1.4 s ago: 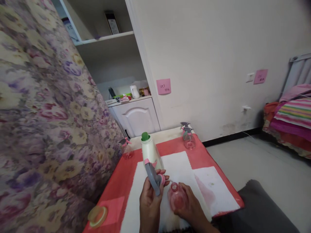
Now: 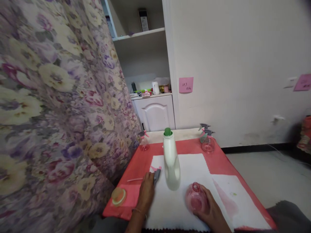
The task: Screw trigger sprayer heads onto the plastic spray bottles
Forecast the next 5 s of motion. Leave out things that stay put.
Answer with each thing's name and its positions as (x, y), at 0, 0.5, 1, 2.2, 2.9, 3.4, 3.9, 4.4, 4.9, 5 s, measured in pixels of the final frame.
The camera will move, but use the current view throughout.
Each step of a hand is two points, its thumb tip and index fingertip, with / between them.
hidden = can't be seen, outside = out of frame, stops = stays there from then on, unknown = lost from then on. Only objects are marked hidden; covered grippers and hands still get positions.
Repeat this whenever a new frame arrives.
clear pink plastic bottle: (196, 199) (197, 198) (197, 159) (178, 127) (177, 127) (178, 124) (178, 122) stops
right hand: (197, 208)/(199, 187) (196, 207)/(198, 185) (197, 165)/(199, 149) (186, 133)/(177, 119) (186, 131)/(175, 119) (186, 129)/(176, 117) (189, 125)/(177, 114) (190, 123)/(176, 113) stops

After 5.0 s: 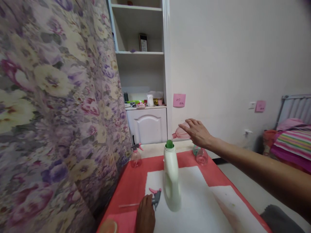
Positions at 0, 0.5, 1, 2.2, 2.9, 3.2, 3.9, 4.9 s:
clear pink plastic bottle: (182, 133) (181, 134) (178, 134) (172, 136) (177, 137) (185, 140) (201, 210) (201, 209)
grey and pink trigger sprayer head: (156, 197) (157, 197) (157, 197) (156, 196) (158, 199) (158, 201) (155, 192) (191, 173)
left hand: (148, 207)/(151, 197) (148, 206)/(151, 197) (148, 207)/(152, 197) (148, 206)/(151, 196) (150, 208)/(154, 197) (151, 209)/(155, 198) (151, 201)/(152, 193) (200, 179)/(192, 173)
right hand: (193, 134)/(180, 125) (193, 133)/(178, 127) (188, 132)/(175, 128) (175, 134)/(168, 133) (183, 136)/(171, 133) (190, 146)/(186, 132) (203, 222)/(205, 197) (203, 220)/(203, 195)

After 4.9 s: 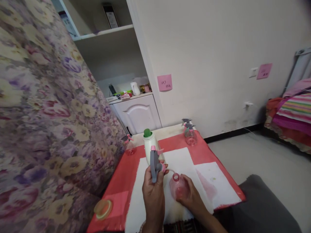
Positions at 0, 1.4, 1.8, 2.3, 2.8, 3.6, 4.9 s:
clear pink plastic bottle: (179, 188) (181, 191) (180, 190) (182, 189) (183, 191) (182, 196) (181, 193)
grey and pink trigger sprayer head: (155, 164) (174, 170) (172, 169) (173, 170) (176, 171) stops
left hand: (161, 169)/(159, 163) (177, 177)/(175, 172) (178, 176)/(177, 174) (178, 177)/(176, 173) (180, 180)/(179, 174) (178, 186)/(175, 173) (179, 186)/(174, 173)
right hand: (179, 196)/(182, 175) (180, 196)/(182, 175) (180, 196)/(181, 176) (179, 196)/(181, 175) (183, 201)/(182, 177) (180, 183)/(174, 177) (177, 178)/(176, 181)

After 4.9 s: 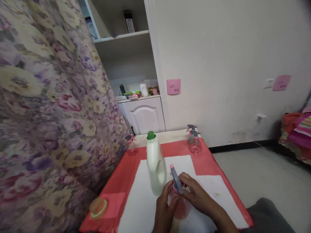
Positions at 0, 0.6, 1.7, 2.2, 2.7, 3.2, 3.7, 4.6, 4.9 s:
left hand: (178, 196)/(175, 181) (179, 196)/(176, 181) (177, 178)/(175, 178) (179, 178)/(178, 181) stops
right hand: (178, 188)/(177, 191) (182, 190)/(175, 190) (181, 193)/(178, 191) (180, 191)/(177, 188) (179, 188)/(177, 188) (177, 188)/(179, 186) (177, 189)/(178, 184) (177, 189)/(175, 186) (176, 190)/(176, 182)

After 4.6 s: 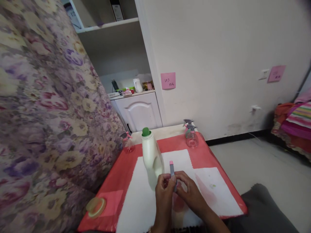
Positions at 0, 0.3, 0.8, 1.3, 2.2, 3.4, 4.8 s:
clear pink plastic bottle: (178, 203) (179, 203) (179, 203) (179, 203) (178, 203) (174, 206) (167, 208)
grey and pink trigger sprayer head: (173, 175) (172, 175) (173, 175) (173, 175) (173, 175) (170, 181) (165, 185)
left hand: (175, 176)/(174, 177) (175, 176)/(174, 178) (175, 176)/(174, 178) (175, 176)/(174, 178) (176, 176)/(174, 180) (177, 208)/(167, 187) (173, 220)/(158, 194)
right hand: (173, 185)/(171, 182) (172, 185)/(172, 177) (174, 184)/(173, 182) (173, 185)/(174, 179) (174, 185)/(172, 181) (177, 215)/(175, 190) (172, 218)/(176, 197)

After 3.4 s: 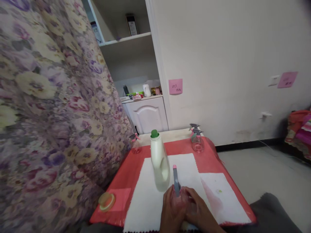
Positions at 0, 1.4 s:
clear pink plastic bottle: (179, 205) (173, 207)
grey and pink trigger sprayer head: (176, 181) (171, 184)
left hand: (182, 207)/(173, 187) (179, 218)/(164, 193)
right hand: (182, 213)/(181, 190) (178, 217)/(181, 197)

